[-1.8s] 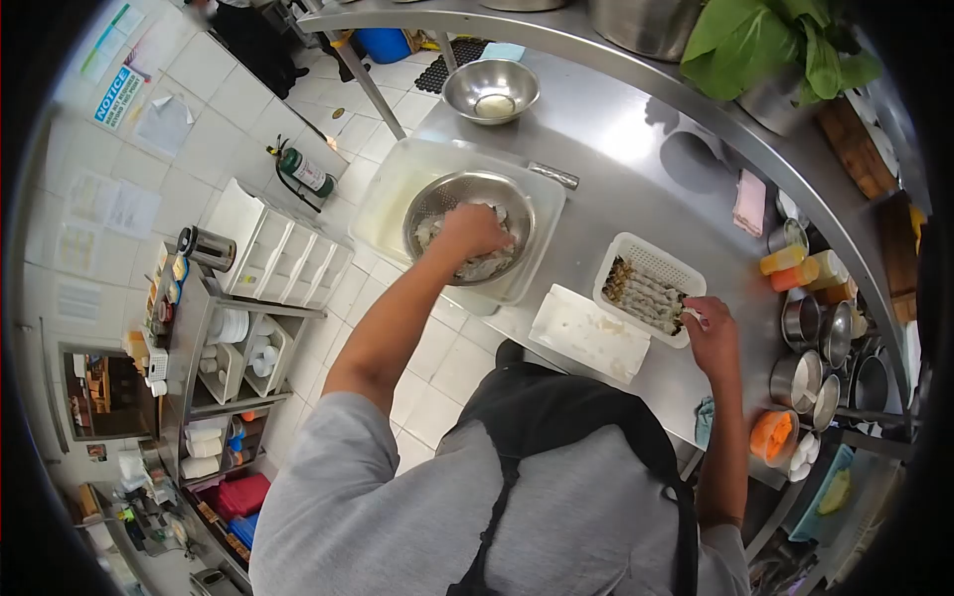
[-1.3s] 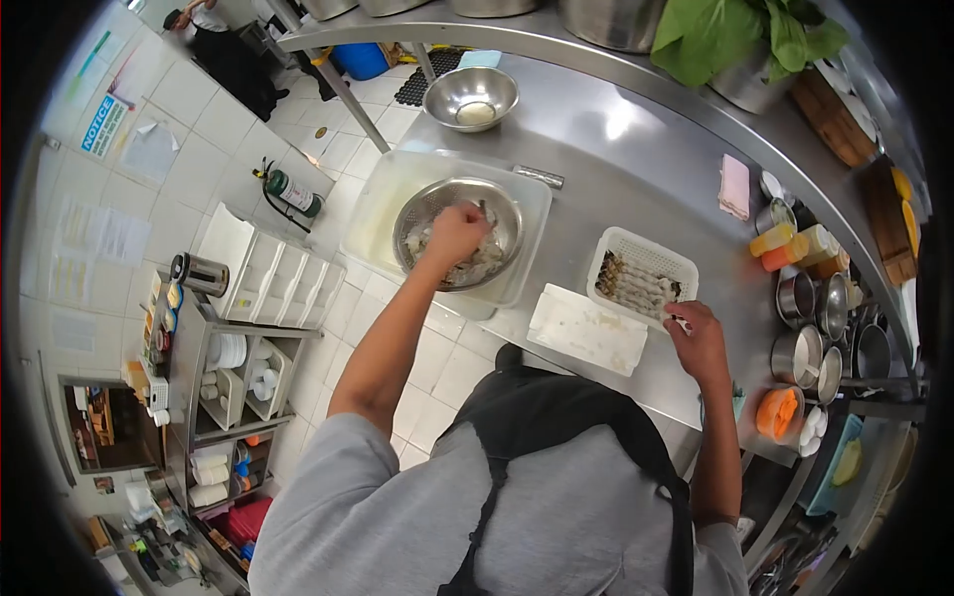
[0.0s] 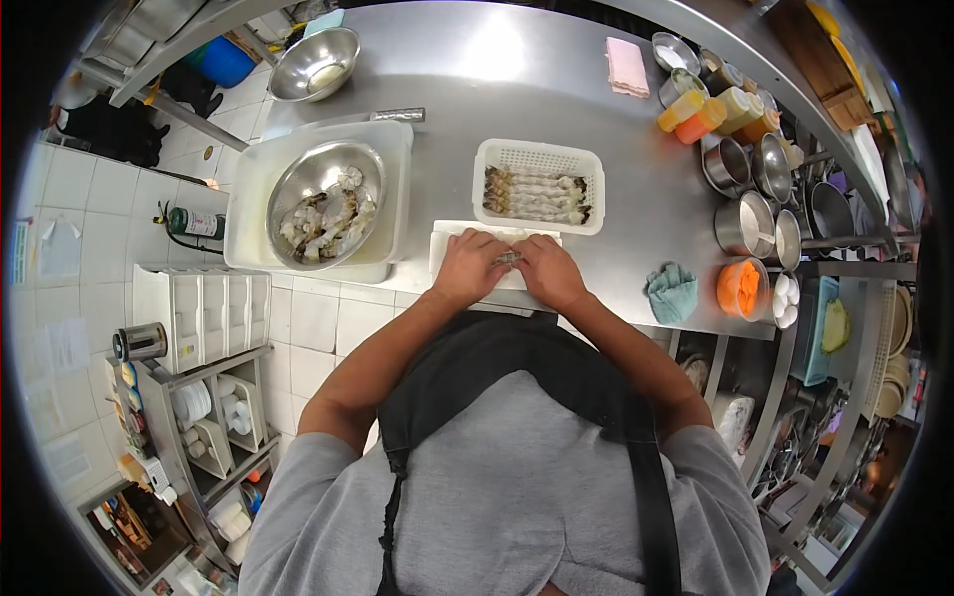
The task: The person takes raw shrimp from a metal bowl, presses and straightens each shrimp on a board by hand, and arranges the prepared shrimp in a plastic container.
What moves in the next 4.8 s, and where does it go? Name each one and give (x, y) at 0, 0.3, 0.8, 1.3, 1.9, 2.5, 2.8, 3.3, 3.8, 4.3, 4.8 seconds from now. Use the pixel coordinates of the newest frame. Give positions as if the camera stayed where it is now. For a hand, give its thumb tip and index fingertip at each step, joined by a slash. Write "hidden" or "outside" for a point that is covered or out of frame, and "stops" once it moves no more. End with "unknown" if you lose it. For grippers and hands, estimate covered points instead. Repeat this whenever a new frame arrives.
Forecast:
raw peeled shrimp: (507, 258) (510, 257) (501, 256) (478, 260) (496, 260) (497, 260) (495, 262) (490, 261) (491, 259) (507, 259) (508, 259)
left hand: (503, 266)/(506, 255) (503, 264)/(505, 263) (488, 260)/(488, 255) (472, 266)/(472, 263) (492, 267)/(493, 261) (486, 266)/(487, 259) (470, 267)/(469, 261) (466, 263)/(466, 258) (461, 264)/(466, 257) (495, 267)/(500, 259) (497, 264)/(500, 255)
right hand: (519, 264)/(516, 254) (522, 266)/(519, 264) (520, 267)/(520, 259) (489, 266)/(487, 265) (504, 265)/(505, 261) (507, 267)/(507, 261) (524, 269)/(523, 260) stops

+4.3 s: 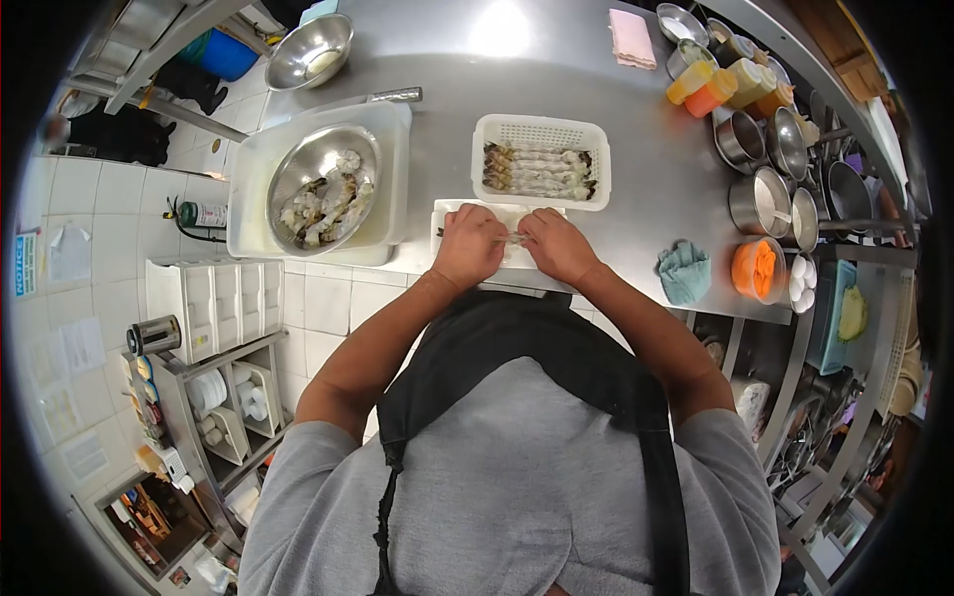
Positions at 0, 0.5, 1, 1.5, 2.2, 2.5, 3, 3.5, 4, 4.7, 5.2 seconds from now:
raw peeled shrimp: (510, 237) (510, 238) (502, 237) (490, 236) (491, 234) (494, 232) (502, 229) (503, 230) (500, 235) (536, 148) (543, 153)
left hand: (498, 245)/(503, 237) (499, 242)/(502, 233) (484, 232)/(484, 229) (444, 234)/(440, 227) (363, 280)/(367, 279) (263, 293)/(267, 288) (260, 342)/(253, 338) (295, 338)/(302, 336) (465, 244)/(466, 234) (499, 143)/(506, 140) (519, 163)/(532, 150)
right hand: (527, 243)/(525, 232) (527, 243)/(524, 233) (527, 243)/(524, 234) (527, 243)/(526, 234) (530, 244)/(529, 234) (530, 243)/(530, 233) (531, 242)/(529, 231) (530, 246)/(525, 233) (529, 246)/(526, 234) (573, 152)/(567, 148) (569, 161)/(563, 153)

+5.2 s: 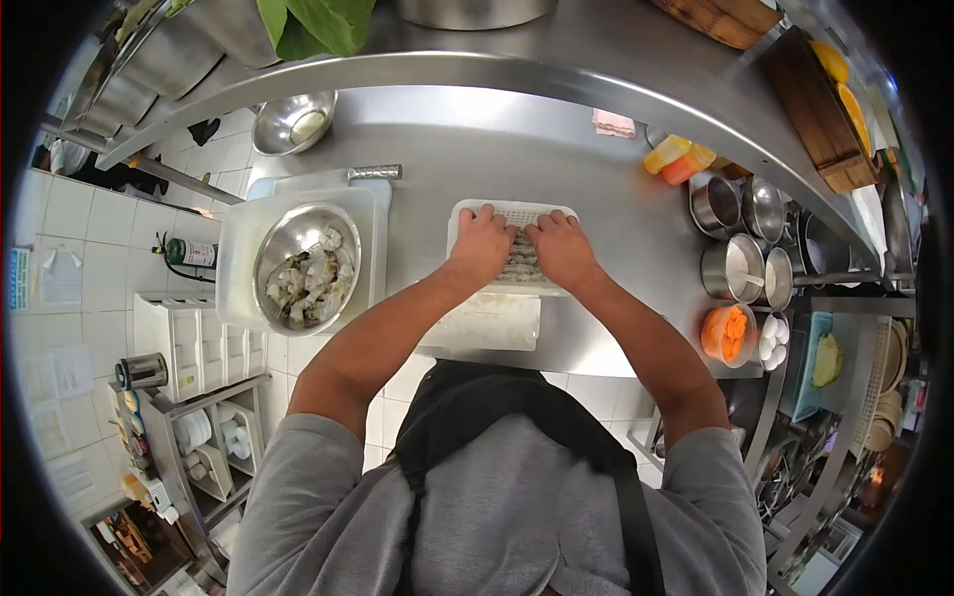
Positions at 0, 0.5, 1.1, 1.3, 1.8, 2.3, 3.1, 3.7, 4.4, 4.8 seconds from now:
raw peeled shrimp: hidden hidden (295, 263) (286, 270) (390, 312) (473, 323) (490, 321) (492, 317) (478, 321) (479, 320)
left hand: (493, 246)/(506, 233) (271, 192)/(280, 172) (278, 287)/(289, 270) (272, 295)/(272, 283) (371, 307)/(365, 285) (456, 332)/(461, 320) (487, 327)/(488, 322) (490, 326)/(493, 315) (473, 326)/(474, 317) (470, 326)/(469, 319)
right hand: (541, 245)/(536, 236) (520, 246)/(505, 229) (510, 248)/(506, 219) (497, 277)/(493, 250) (395, 345)/(388, 301) (490, 333)/(484, 313) (499, 326)/(499, 322) (509, 326)/(507, 321) (488, 328)/(487, 321) (488, 329)/(486, 320)

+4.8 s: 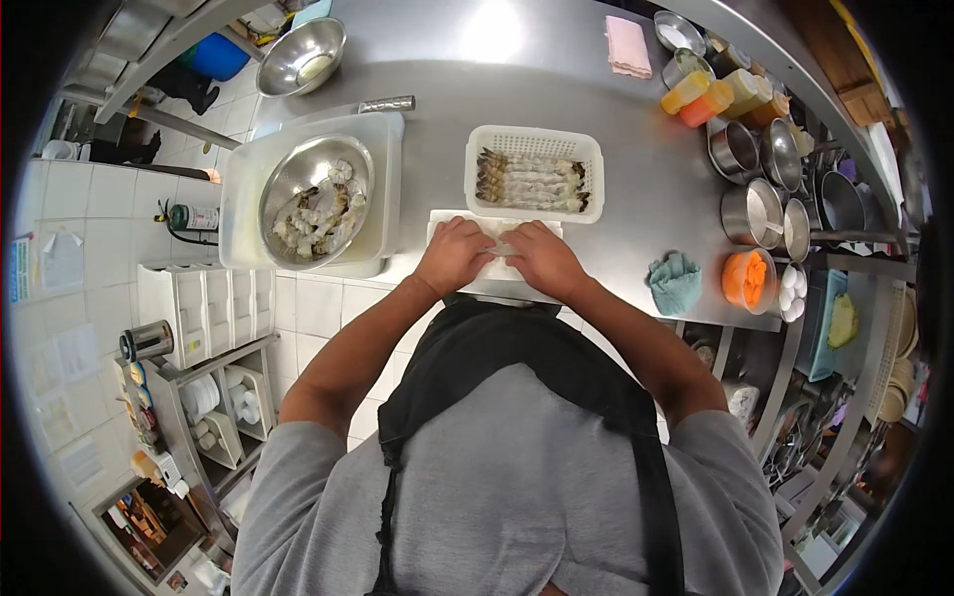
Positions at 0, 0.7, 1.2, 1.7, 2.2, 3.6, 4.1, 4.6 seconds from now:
raw peeled shrimp: (499, 249) (504, 250) (479, 251) (477, 250) (460, 250) (488, 256) (476, 260) (469, 258)
left hand: (489, 256)/(489, 249) (498, 259)/(501, 246) (474, 256)/(475, 251) (469, 254)/(468, 249) (460, 255)/(461, 251) (456, 260)/(456, 253) stops
right hand: (509, 258)/(508, 249) (513, 256)/(513, 250) (487, 254)/(490, 251) (492, 255)/(491, 252) (471, 254)/(473, 251) (528, 258)/(529, 252) (508, 266)/(511, 255) (500, 259)/(500, 254)

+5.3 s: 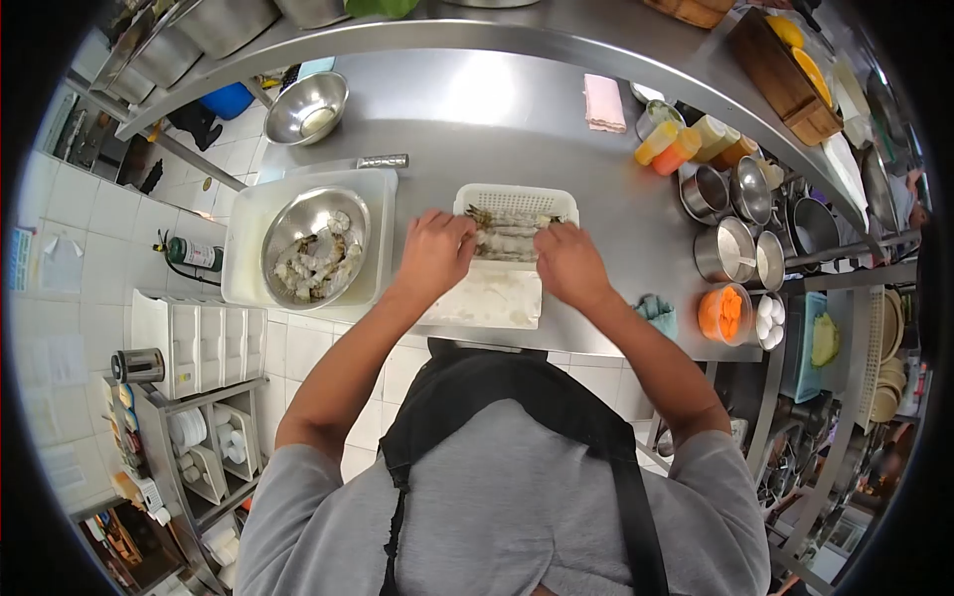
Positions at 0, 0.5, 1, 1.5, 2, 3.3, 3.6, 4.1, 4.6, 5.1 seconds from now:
white perforated plastic basket: (516, 226) (516, 226) (517, 226) (498, 208) stops
raw peeled shrimp: (507, 229) (515, 204) (504, 204) (501, 232) stops
raw peeled shrimp: hidden hidden hidden hidden (295, 247) (385, 253) (467, 300) (483, 297) stops
left hand: (467, 242)/(467, 238) (482, 206)/(484, 205) (487, 192)/(492, 182) (503, 254)/(491, 256) (263, 214)/(268, 215) (373, 250)/(365, 231) (445, 306)/(443, 298) (478, 306)/(481, 292) (484, 306)/(488, 303) (484, 307)/(487, 299)
right hand: (545, 259)/(543, 252) (554, 221)/(547, 213) (512, 228)/(503, 207) (584, 226)/(596, 217) (565, 211)/(574, 220) (452, 285)/(450, 248) (486, 308)/(484, 290) (494, 302)/(492, 292) (497, 303)/(499, 300) (500, 303)/(501, 299)

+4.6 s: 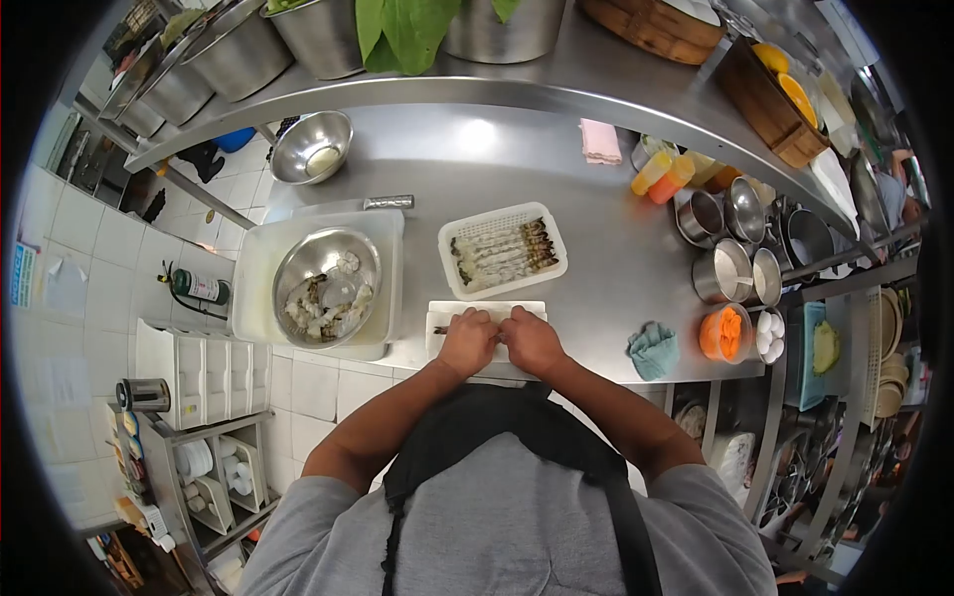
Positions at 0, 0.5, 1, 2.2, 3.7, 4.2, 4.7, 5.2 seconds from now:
raw peeled shrimp: (496, 331) (496, 333) (502, 335) (488, 335) (475, 343) (471, 340) stops
left hand: (492, 342)/(496, 338) (492, 343)/(495, 335) (500, 342)/(501, 333) (488, 342)/(488, 337) (470, 346)/(470, 338) (466, 344)/(465, 336) stops
right hand: (505, 339)/(507, 335) (508, 339)/(508, 335) (514, 340)/(513, 333) (498, 340)/(500, 339) (483, 348)/(482, 335) (477, 345)/(476, 336) stops

